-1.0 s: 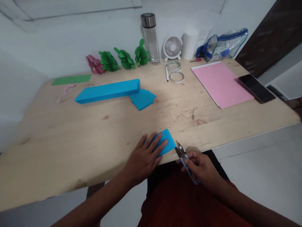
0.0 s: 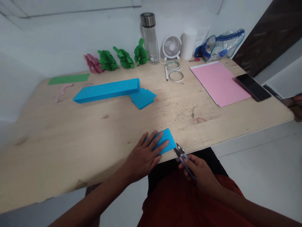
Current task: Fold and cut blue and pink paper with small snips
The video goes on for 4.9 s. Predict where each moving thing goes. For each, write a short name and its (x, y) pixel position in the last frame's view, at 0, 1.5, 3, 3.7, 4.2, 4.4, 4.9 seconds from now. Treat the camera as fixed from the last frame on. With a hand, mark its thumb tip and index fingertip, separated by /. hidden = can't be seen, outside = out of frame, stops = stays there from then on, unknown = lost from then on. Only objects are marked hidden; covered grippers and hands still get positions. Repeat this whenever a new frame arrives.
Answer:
small blue-handled snips: (184, 160) (185, 152) (184, 156) (189, 149) (189, 153) (188, 154) (188, 156)
small folded blue paper: hidden (163, 142) (163, 148) (165, 147) stops
right hand: (181, 158)/(180, 165) (182, 153)/(182, 164) (179, 158)/(178, 167) (187, 152)/(186, 163) (188, 158)/(186, 167) (188, 159)/(185, 168) (186, 161)/(185, 170)

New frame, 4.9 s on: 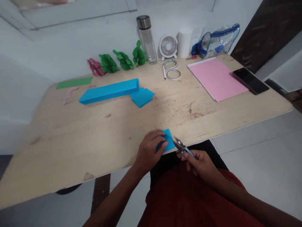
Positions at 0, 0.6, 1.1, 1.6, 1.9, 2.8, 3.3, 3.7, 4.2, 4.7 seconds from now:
left hand: (166, 143)/(167, 144) (166, 143)/(167, 143) (166, 143)/(167, 143) (166, 143)/(167, 143) (166, 143)/(166, 143) (166, 143)/(167, 143) (165, 142)/(167, 141) (165, 142)/(169, 137) (166, 145)/(169, 142) (166, 143)/(168, 143)
right hand: (183, 153)/(183, 162) (184, 155)/(184, 163) (184, 156)/(185, 164) (186, 156)/(188, 166) (186, 155)/(187, 165) (184, 157)/(185, 167) (181, 155)/(181, 163) (180, 154)/(181, 162) (179, 152)/(180, 161) (179, 151)/(178, 159)

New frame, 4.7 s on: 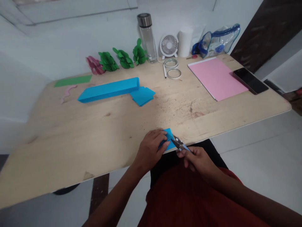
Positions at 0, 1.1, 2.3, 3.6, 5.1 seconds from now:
small blue-handled snips: (181, 145) (183, 146) (183, 144) (194, 108) (189, 104)
small folded blue paper: (165, 141) (168, 143) (166, 143) (163, 116) (161, 116)
left hand: (167, 142)/(169, 142) (172, 148)/(174, 145) (170, 153)/(174, 139) (162, 125)/(165, 111) (164, 112)/(164, 108)
right hand: (180, 149)/(179, 158) (180, 148)/(179, 157) (181, 147)/(183, 160) (194, 112)/(192, 116) (168, 112)/(166, 109)

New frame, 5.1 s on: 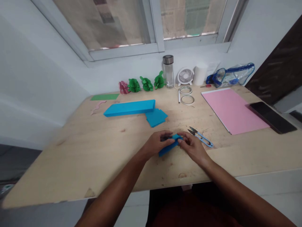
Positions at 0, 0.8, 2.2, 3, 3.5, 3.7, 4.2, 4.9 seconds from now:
left hand: (174, 140)/(174, 135) (162, 130)/(162, 135) (177, 159)/(171, 135) (176, 157)/(170, 134) (169, 149)/(163, 131) (165, 144)/(158, 130) (167, 143)/(161, 130) (172, 153)/(167, 137)
right hand: (178, 140)/(176, 136) (183, 143)/(181, 136) (180, 142)/(188, 152) (184, 137)/(187, 151) (183, 137)/(183, 144) (185, 139)/(184, 140) (185, 143)/(184, 142) (183, 145)/(183, 142)

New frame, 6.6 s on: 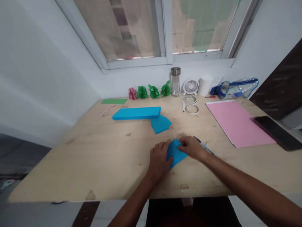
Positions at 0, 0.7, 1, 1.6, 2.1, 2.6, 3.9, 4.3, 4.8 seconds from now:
small folded blue paper: (176, 153) (174, 149) (168, 150) (163, 126) (161, 124) stops
long blue paper strip: (137, 112) (137, 112) (137, 112) (137, 112) (137, 112) (137, 112) (137, 111) (168, 158) (168, 162)
left hand: (170, 158)/(171, 141) (163, 151)/(169, 147) (160, 154)/(158, 140) (153, 126)/(155, 116) (157, 118)/(160, 114) (151, 117)/(154, 116) (145, 115)/(147, 114) (159, 192)/(166, 185) (162, 191)/(165, 186)
right hand: (179, 148)/(179, 147) (179, 149)/(178, 151) (178, 149)/(177, 151) (166, 126)/(165, 125) (169, 130)/(168, 130) (204, 130)/(201, 129) (189, 137)/(185, 137) (187, 171)/(177, 165) (184, 178)/(182, 179)

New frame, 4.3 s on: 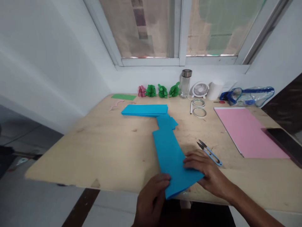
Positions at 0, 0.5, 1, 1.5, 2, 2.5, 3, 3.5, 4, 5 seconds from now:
long blue paper strip: (173, 159) (171, 164) (173, 171) (173, 178) (182, 191) (181, 191) (182, 187) (180, 176) (176, 172) (178, 174)
left hand: (162, 192)/(169, 186) (164, 192)/(168, 187) (164, 190)/(167, 192) (164, 202)/(167, 199) (161, 196)/(174, 183) (160, 157)/(159, 150) (159, 150)/(159, 149) (162, 143)/(163, 140) (159, 140)/(161, 133) (168, 131)/(171, 132)
right hand: (191, 174)/(182, 167) (187, 182)/(185, 182) (187, 190)/(185, 193) (189, 197)/(187, 202) (204, 191)/(190, 186) (178, 157)/(181, 155) (177, 151)/(178, 147) (174, 138)/(180, 145) (176, 133)/(176, 140) (175, 135)/(176, 141)

